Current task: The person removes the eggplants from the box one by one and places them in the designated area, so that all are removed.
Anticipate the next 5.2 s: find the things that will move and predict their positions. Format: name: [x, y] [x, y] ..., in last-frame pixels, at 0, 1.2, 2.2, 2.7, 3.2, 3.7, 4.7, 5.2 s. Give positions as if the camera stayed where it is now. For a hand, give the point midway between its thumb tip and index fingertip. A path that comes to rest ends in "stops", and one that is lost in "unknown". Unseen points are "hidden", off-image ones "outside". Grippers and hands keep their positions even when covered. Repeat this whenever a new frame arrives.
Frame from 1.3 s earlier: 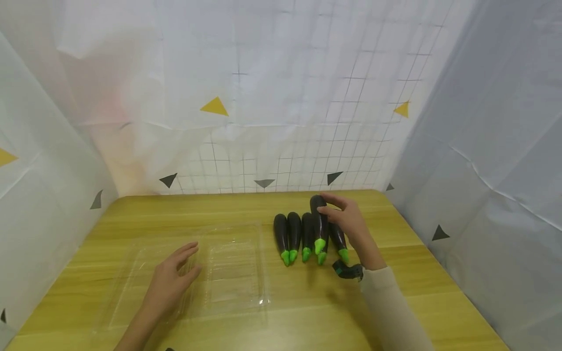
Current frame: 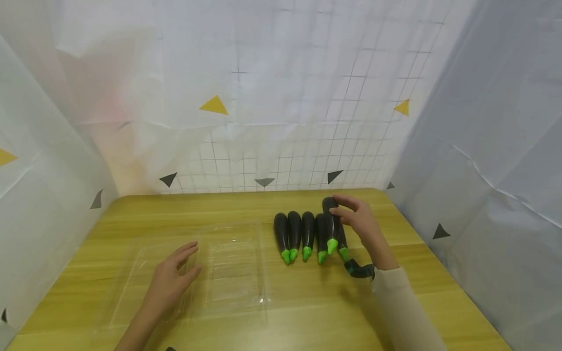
dark purple eggplant with green stem: [331, 224] [343, 223] [350, 226] [352, 231] [351, 234] stops
right hand: [338, 202] [351, 202] [357, 206] [357, 212] [357, 214] stops

